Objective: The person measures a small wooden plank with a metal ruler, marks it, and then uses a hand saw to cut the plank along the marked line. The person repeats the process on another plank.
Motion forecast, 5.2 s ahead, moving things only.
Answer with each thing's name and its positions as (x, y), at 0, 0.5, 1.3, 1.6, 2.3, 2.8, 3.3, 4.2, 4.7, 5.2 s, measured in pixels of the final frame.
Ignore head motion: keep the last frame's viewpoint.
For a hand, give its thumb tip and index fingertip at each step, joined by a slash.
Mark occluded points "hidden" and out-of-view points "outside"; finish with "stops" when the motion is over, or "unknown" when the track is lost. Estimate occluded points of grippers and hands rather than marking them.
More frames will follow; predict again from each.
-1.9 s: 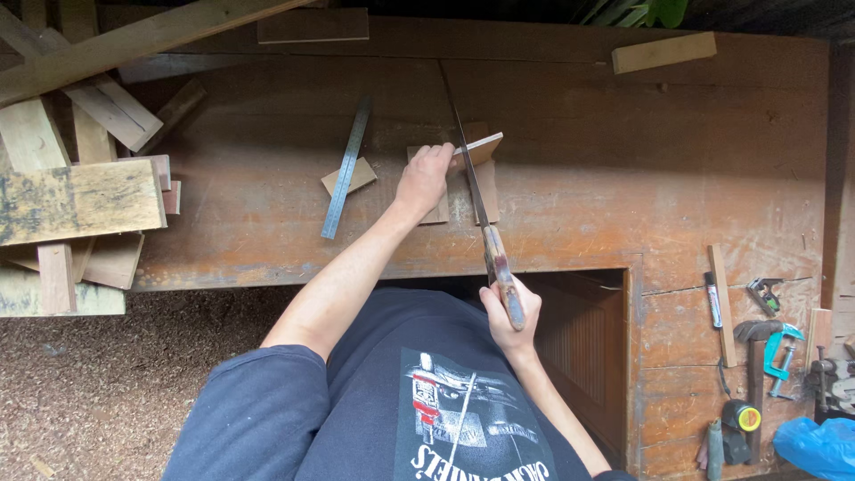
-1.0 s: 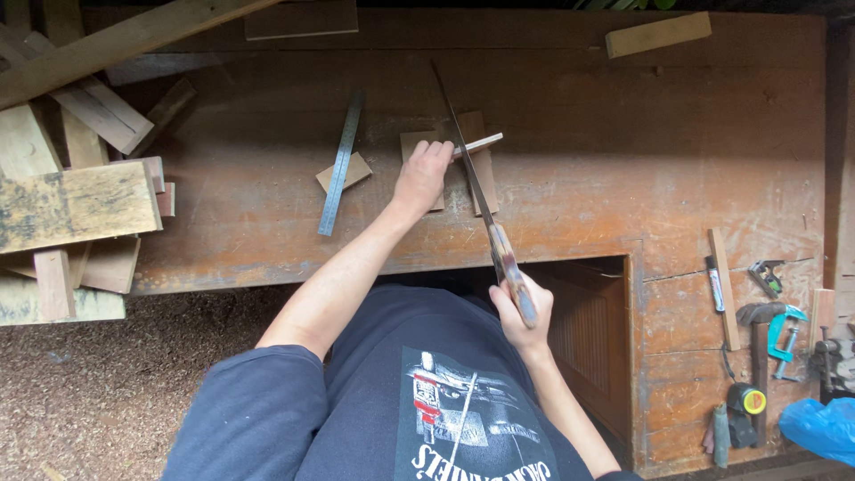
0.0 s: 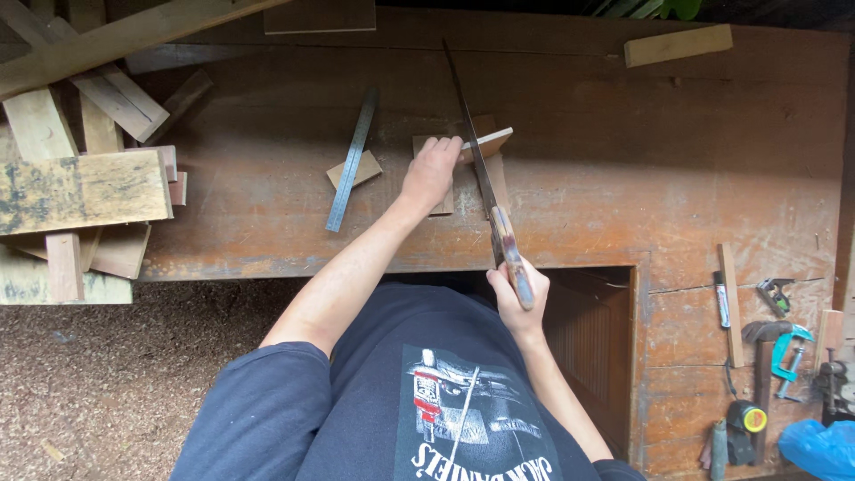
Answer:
hand saw: (482, 179) (482, 194) (533, 175) (517, 154) (504, 131) stops
metal ruler: (351, 159) (351, 159) (351, 159) (348, 153) (345, 159) (407, 152) (466, 189) (447, 201) (445, 208) (445, 209)
square wooden board: (478, 146) (454, 147) (443, 162) (443, 162) (443, 162) (443, 162) (439, 167) (437, 180) stops
left hand: (457, 157)/(454, 152) (440, 144)/(431, 134) (427, 168)/(411, 142) (360, 180)/(323, 157) (345, 172)/(337, 169) (419, 164)/(409, 163) (441, 215)/(401, 148) (430, 223)/(430, 152) stops
right hand: (493, 271)/(502, 281) (498, 286)/(510, 294) (523, 268)/(531, 273) (534, 235)/(532, 229) (539, 220)/(530, 201) (483, 213)/(481, 206) (489, 242)/(489, 242) (456, 251)/(458, 254) (454, 253)/(454, 258) (454, 253)/(453, 260)

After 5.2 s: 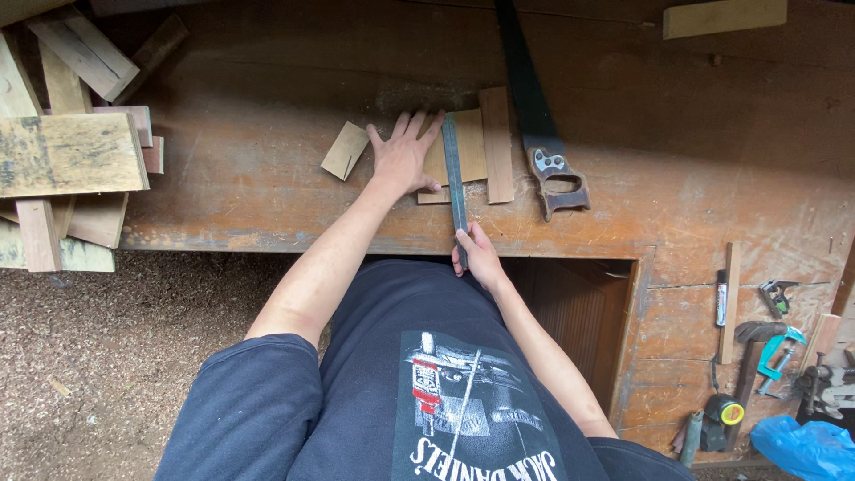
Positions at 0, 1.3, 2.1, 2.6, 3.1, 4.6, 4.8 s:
metal ruler: (456, 186) (463, 178) (471, 158) (466, 153) (465, 158) (470, 155) (471, 154)
left hand: (437, 197)/(440, 114) (448, 150)/(447, 105) (402, 165)/(396, 155) (416, 172)/(401, 153) (409, 170)/(394, 152) (403, 161)/(396, 155) (403, 161)/(396, 156)
right hand: (461, 231)/(459, 237) (478, 230)/(477, 234) (510, 151)/(538, 132) (508, 147)/(547, 125) (509, 157)/(536, 144) (509, 157)/(546, 138) (511, 155)/(546, 134)

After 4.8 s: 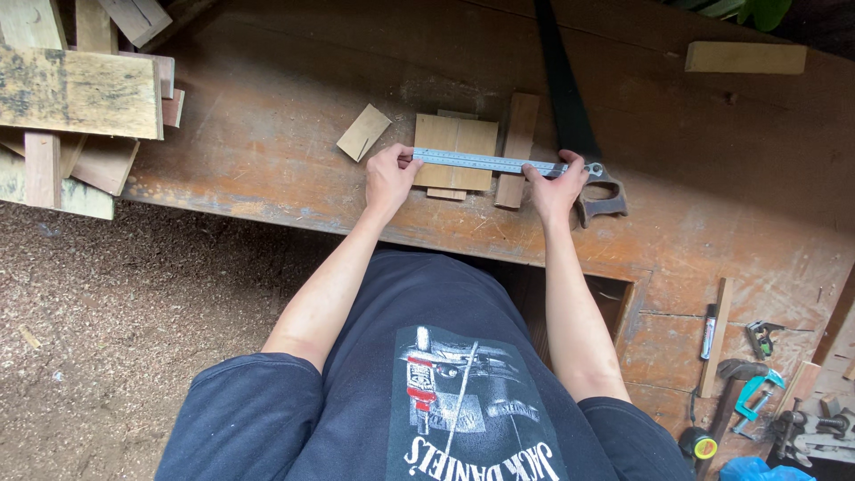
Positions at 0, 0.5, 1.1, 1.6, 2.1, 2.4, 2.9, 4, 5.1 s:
right hand: (527, 168)/(566, 151) (527, 166)/(567, 148) (528, 165)/(567, 148) (529, 167)/(565, 152) (528, 168)/(565, 151) (528, 169)/(564, 153) (530, 169)/(566, 154) (536, 168)/(574, 154) (535, 180)/(554, 176)

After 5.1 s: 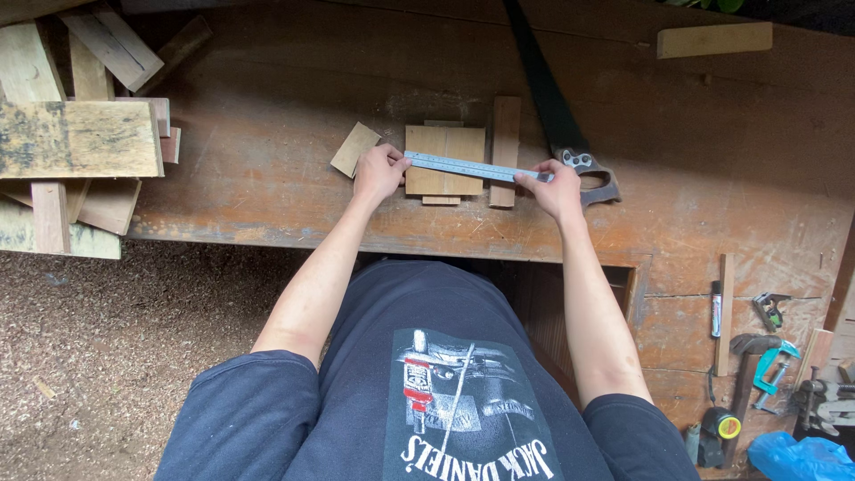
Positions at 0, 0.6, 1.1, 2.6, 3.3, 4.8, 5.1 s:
metal ruler: (476, 168) (445, 185) (434, 181) (436, 188) (426, 195) (424, 202) (433, 184)
left hand: (409, 161)/(402, 162) (399, 137)/(393, 130) (418, 146)/(399, 104) (437, 186)/(431, 121) (426, 195)/(426, 115) (428, 182)/(414, 122) (384, 150)/(377, 145)
right hand: (518, 179)/(537, 174) (482, 231)/(482, 227) (453, 233)/(454, 227) (426, 247)/(436, 243) (431, 251)/(433, 246) (431, 247)/(433, 244) (484, 217)/(484, 210)

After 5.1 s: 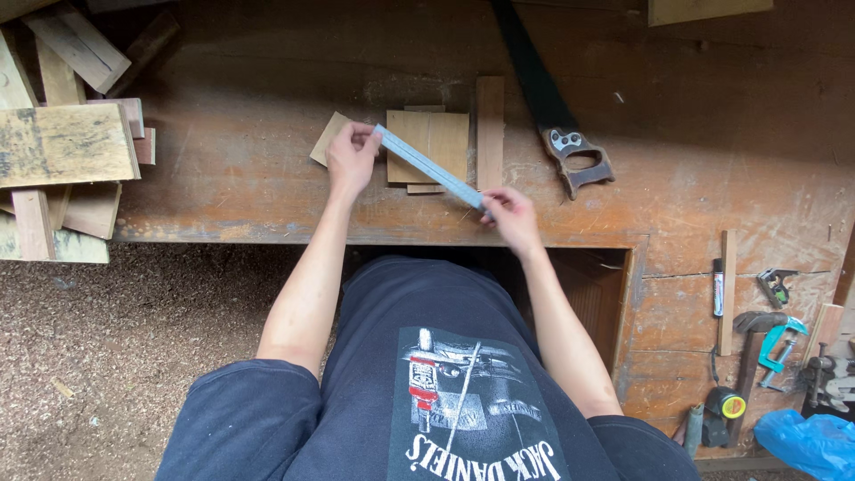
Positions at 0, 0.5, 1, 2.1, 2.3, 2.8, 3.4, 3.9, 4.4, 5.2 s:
metal ruler: (432, 170) (479, 154) (490, 152) (411, 141) (374, 135) (317, 127) (321, 137) (308, 131) (295, 146) (310, 153)
square wooden board: (427, 147) (427, 147) (427, 147) (365, 155) (329, 158) (258, 153) (234, 157) (206, 151) (163, 173) (197, 177)
narrow reddish wooden plank: (490, 134) (490, 134) (490, 134) (479, 141) (475, 133) (466, 134) (422, 85) (408, 71) (408, 71) (348, 65)
pale rectangular wooden plank: (425, 188) (425, 188) (425, 188) (425, 188) (425, 188) (425, 188) (378, 102) (373, 87) (357, 68) (315, 104)
small notched wooden block: (329, 139) (329, 139) (329, 139) (329, 139) (329, 139) (329, 139) (329, 139) (329, 139) (286, 89) (280, 114)
left hand: (380, 136)/(372, 131) (405, 151)/(396, 150) (426, 163)/(416, 157) (341, 157)/(343, 148) (308, 169)/(310, 160) (252, 181)/(257, 171) (247, 180)/(255, 173) (236, 177)/(244, 169) (221, 192)/(228, 182) (233, 195)/(242, 188)
right hand: (485, 201)/(485, 193) (531, 156)/(559, 147) (545, 157)/(561, 146) (463, 194)/(504, 165) (470, 185)/(501, 152) (458, 193)/(495, 141) (408, 159)/(416, 102) (361, 201)/(354, 152) (339, 132)/(324, 97) (357, 142)/(365, 86)

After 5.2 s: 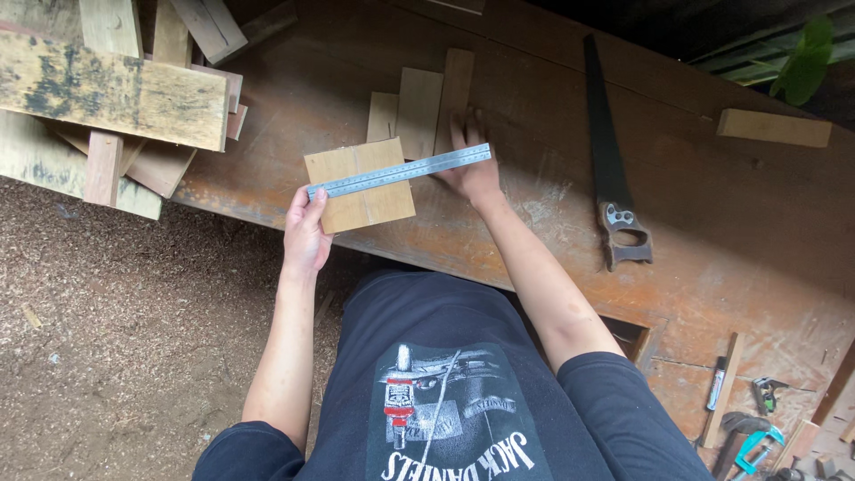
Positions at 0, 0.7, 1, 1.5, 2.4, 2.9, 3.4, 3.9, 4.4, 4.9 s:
metal ruler: (399, 172) (494, 205) (533, 213) (525, 213) (525, 216) (521, 224) (549, 208) (591, 238) (618, 240) (578, 207)
square wooden board: (359, 186) (460, 199) (495, 212) (496, 206) (503, 207) (497, 215) (510, 217) (538, 224) (563, 223) (525, 207)
narrow reddish wooden plank: (454, 103) (466, 138) (466, 138) (466, 138) (466, 138) (466, 138) (466, 138) (480, 139) (567, 177) (567, 177)
pale rectangular wooden plank: (418, 114) (418, 114) (418, 114) (418, 114) (418, 114) (418, 114) (418, 114) (418, 114) (418, 114) (460, 164)
left hand: (318, 192)/(327, 186) (430, 190)/(433, 183) (474, 197)/(471, 190) (469, 200)/(462, 190) (475, 200)/(473, 185) (477, 201)/(475, 192) (487, 201)/(486, 193) (466, 181)/(449, 144) (484, 188)/(475, 155) (467, 204)/(438, 153)
right hand: (433, 171)/(456, 123) (564, 226)/(569, 206) (583, 232)/(600, 220) (584, 233)/(601, 221) (559, 248)/(583, 214) (535, 238)/(542, 229) (531, 237)/(530, 230) (559, 248)/(554, 245) (581, 247)/(576, 249) (549, 223)/(547, 224)

